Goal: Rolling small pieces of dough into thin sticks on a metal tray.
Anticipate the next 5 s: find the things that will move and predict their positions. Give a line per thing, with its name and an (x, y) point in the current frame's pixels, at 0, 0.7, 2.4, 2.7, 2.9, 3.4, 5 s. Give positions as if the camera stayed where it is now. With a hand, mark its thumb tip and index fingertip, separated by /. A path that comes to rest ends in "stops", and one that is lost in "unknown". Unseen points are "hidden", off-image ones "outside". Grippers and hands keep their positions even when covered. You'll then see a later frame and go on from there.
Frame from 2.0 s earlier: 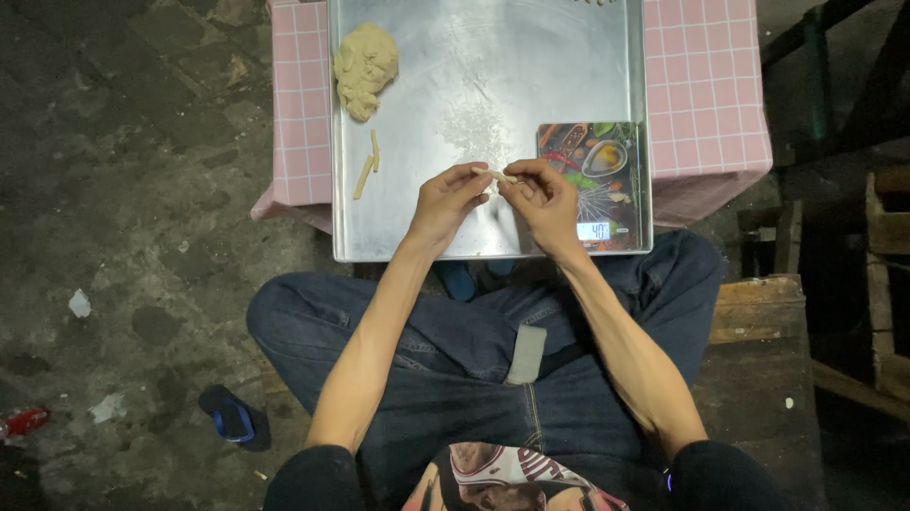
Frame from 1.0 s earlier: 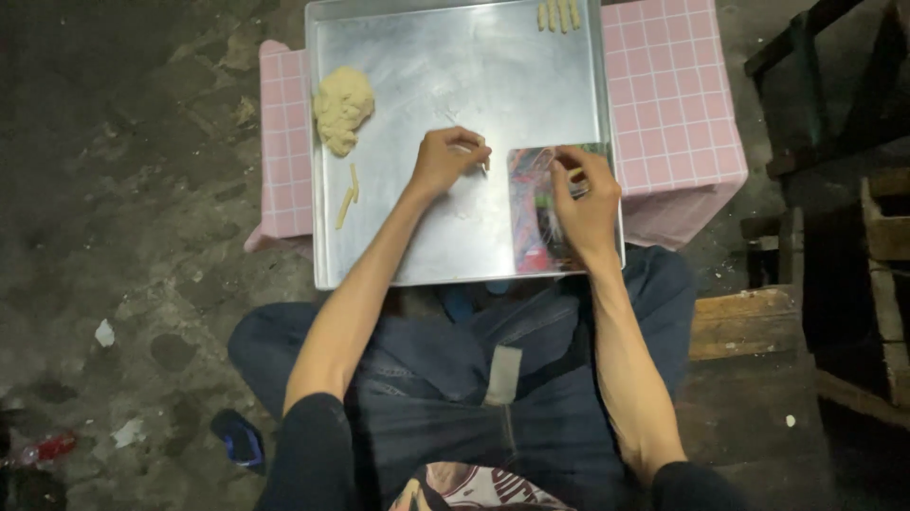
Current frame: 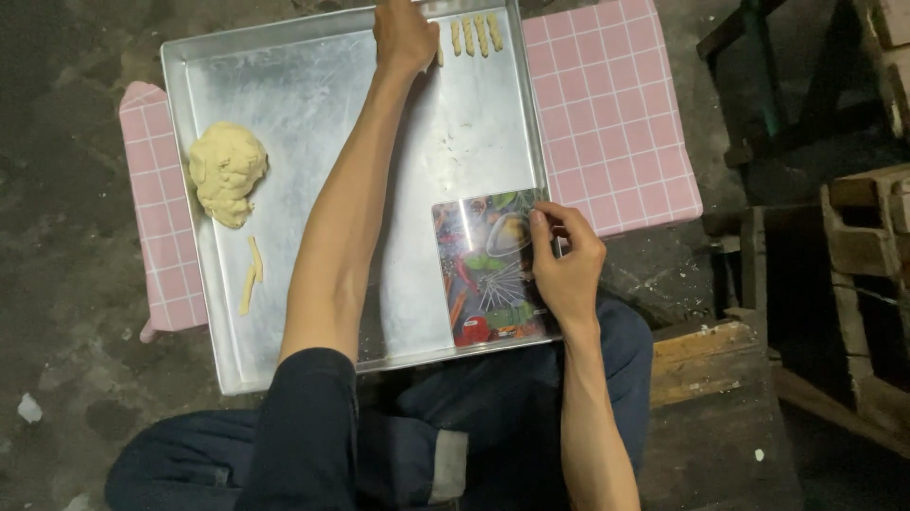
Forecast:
long thin dough strip: (249, 290) (249, 290) (249, 290) (249, 290) (249, 290) (242, 311) (498, 283)
right hand: (539, 217)/(533, 206) (536, 218)/(528, 212) (451, 262)/(448, 247) (404, 296)/(396, 283) (352, 330)/(344, 313) (248, 298)/(238, 303) (571, 267)/(565, 259)

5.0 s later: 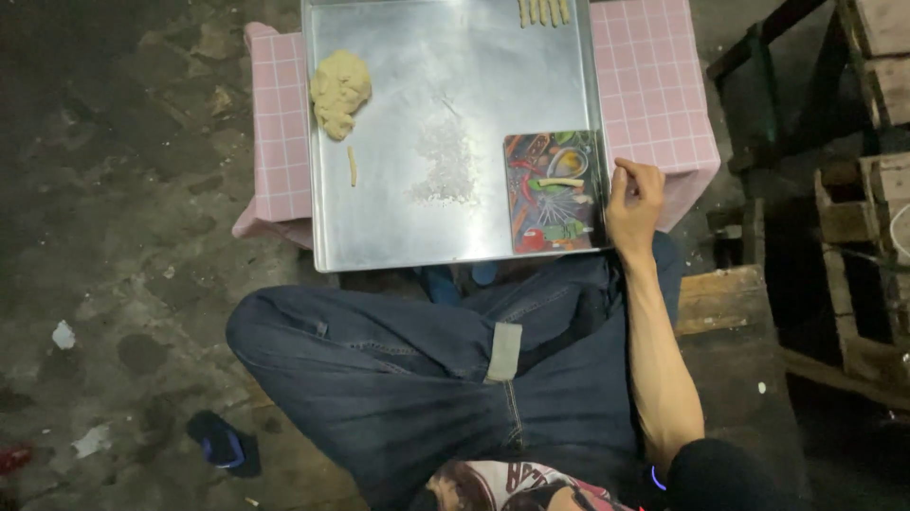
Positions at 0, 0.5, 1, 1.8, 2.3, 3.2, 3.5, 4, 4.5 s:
long thin dough strip: (560, 182) (560, 182) (551, 183) (426, 194) (425, 194) (424, 194) (419, 191) (411, 186) (439, 209)
right hand: (620, 169)/(616, 162) (618, 172)/(613, 166) (558, 189)/(559, 174) (404, 227)/(421, 198) (359, 130)/(386, 87) (402, 213)/(427, 177) (380, 112)/(407, 76) (402, 211)/(410, 161) (416, 248)/(432, 203)

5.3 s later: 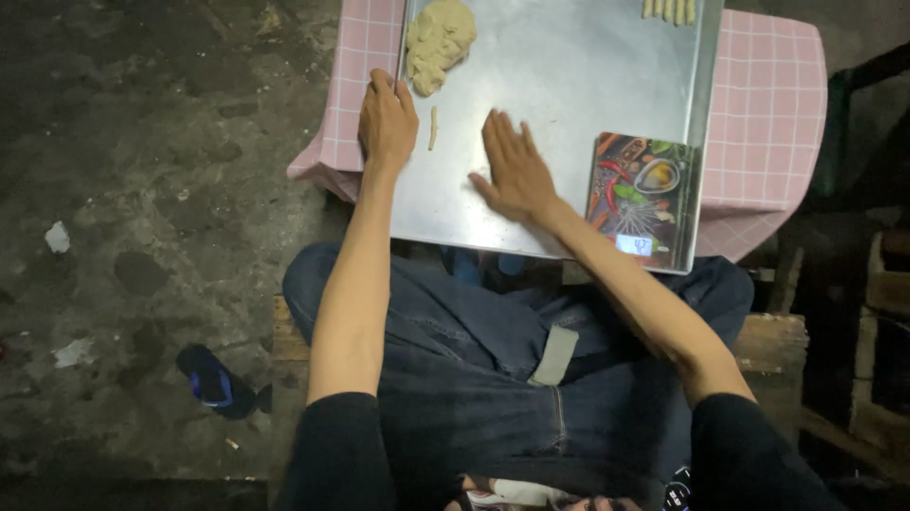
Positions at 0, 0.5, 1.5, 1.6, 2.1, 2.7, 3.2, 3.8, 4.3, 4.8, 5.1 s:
long thin dough strip: (525, 178) (524, 172) (535, 169) (535, 168) (530, 165) (525, 166) (529, 175) (533, 186) (537, 172) (540, 159) (538, 178)
left hand: (399, 82)/(392, 86) (505, 151)/(508, 137) (534, 172)/(530, 167) (533, 170)/(528, 168) (522, 166)/(518, 163) (477, 99)/(475, 88) (409, 94)/(388, 78) (414, 95)/(390, 83) (412, 97)/(391, 89) stops
right hand: (467, 174)/(485, 117) (545, 184)/(548, 170) (541, 170)/(543, 173) (539, 169)/(541, 174) (540, 168)/(541, 172) (497, 199)/(527, 165) (495, 76)/(530, 36) (495, 233)/(514, 196) (480, 92)/(517, 55) (484, 190)/(508, 149) (494, 223)/(513, 186)

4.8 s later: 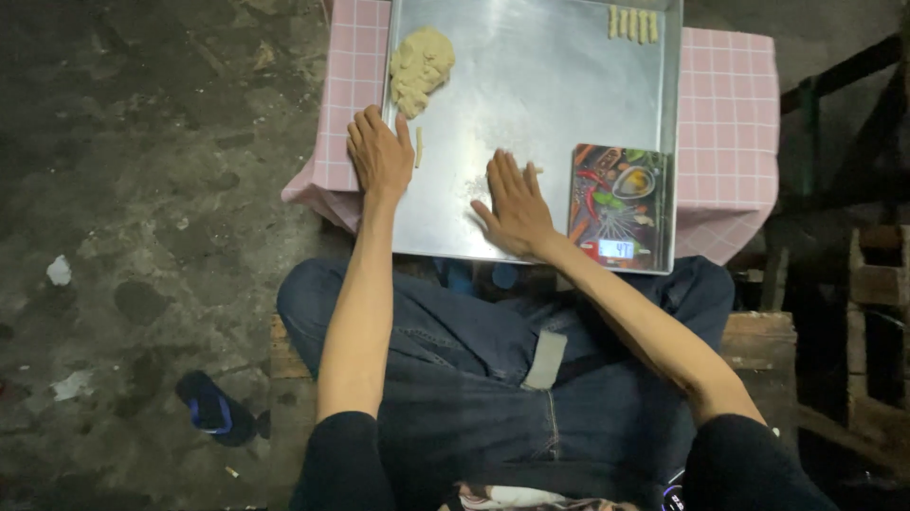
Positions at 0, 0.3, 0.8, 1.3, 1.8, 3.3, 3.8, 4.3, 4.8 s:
long thin dough strip: (520, 172) (519, 189) (520, 190) (521, 190) (523, 191) (525, 158) (532, 164) (530, 197) (529, 200)
right hand: (468, 203)/(490, 164) (479, 233)/(497, 198) (464, 88)/(492, 54) (468, 194)/(479, 149) (473, 221)/(505, 190) (481, 154)/(509, 125) (479, 180)/(497, 136) (497, 235)/(528, 204) (500, 95)/(533, 62)

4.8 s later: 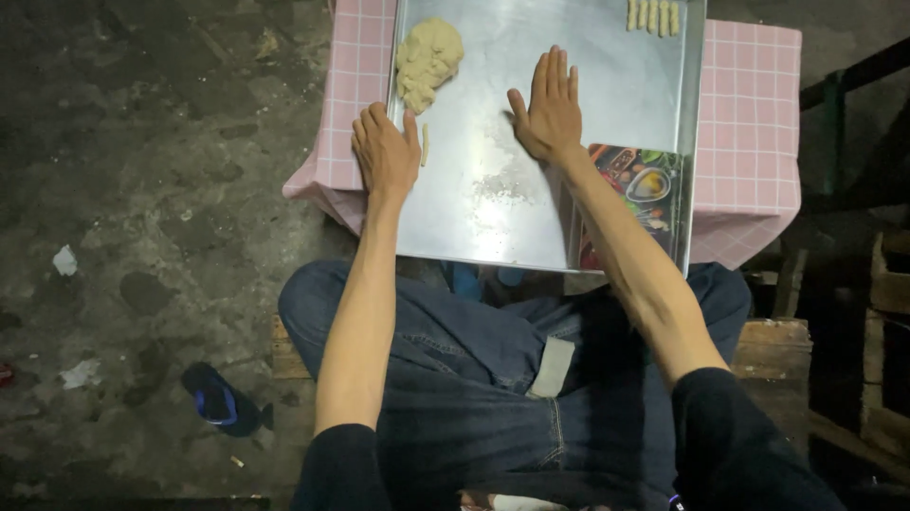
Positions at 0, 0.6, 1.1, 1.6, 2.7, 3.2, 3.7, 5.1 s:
long thin dough strip: (536, 203) (535, 207) (531, 200) (528, 193) (522, 182) (526, 179) (535, 166) (531, 122)
left hand: (408, 112)/(386, 111) (412, 115)/(390, 114) (411, 115)/(387, 112) (414, 113)/(389, 109) (494, 182)/(488, 182) (499, 179)/(495, 177) (571, 195)/(549, 152) (574, 99)/(560, 58)
right hand: (508, 91)/(544, 55) (486, 239)/(512, 202) (500, 72)/(537, 41) (473, 233)/(479, 188) (551, 187)/(549, 190) (556, 184)/(554, 186) (595, 176)/(595, 170) (613, 172)/(622, 154)

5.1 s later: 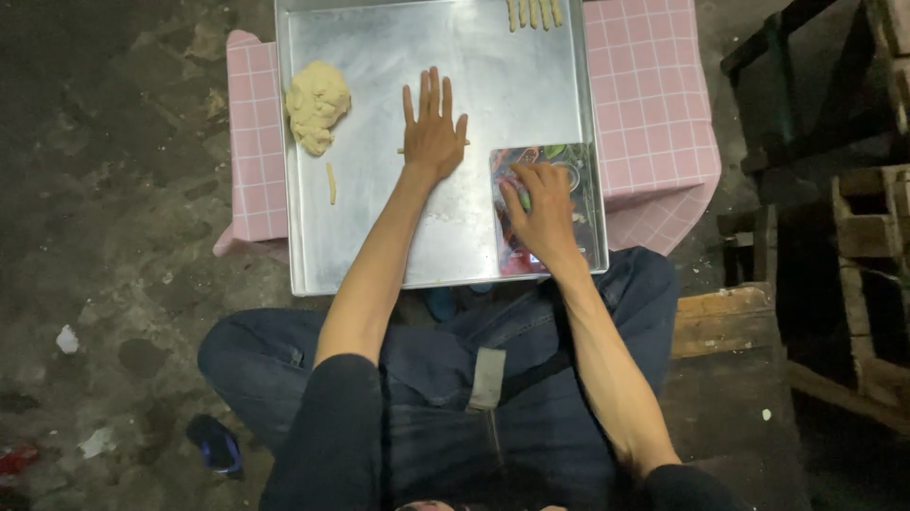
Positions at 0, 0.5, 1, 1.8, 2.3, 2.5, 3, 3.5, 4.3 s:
long thin dough strip: (434, 146) (439, 207) (443, 211) (451, 199) (450, 214) stops
left hand: (468, 117)/(447, 80) (487, 241)/(476, 205) (418, 225)/(415, 209) (422, 192)/(421, 183) (430, 194)/(425, 184) (439, 199)/(433, 192) (454, 209)/(457, 203) (451, 212)/(450, 206) (453, 216)/(456, 208)
right hand: (503, 186)/(510, 167) (493, 196)/(497, 186) (471, 213)/(475, 210) (479, 198)/(478, 183) (471, 197)/(465, 186) (462, 204)/(460, 196) (457, 205)/(454, 202) (458, 209)/(450, 212) (458, 214)/(459, 198)

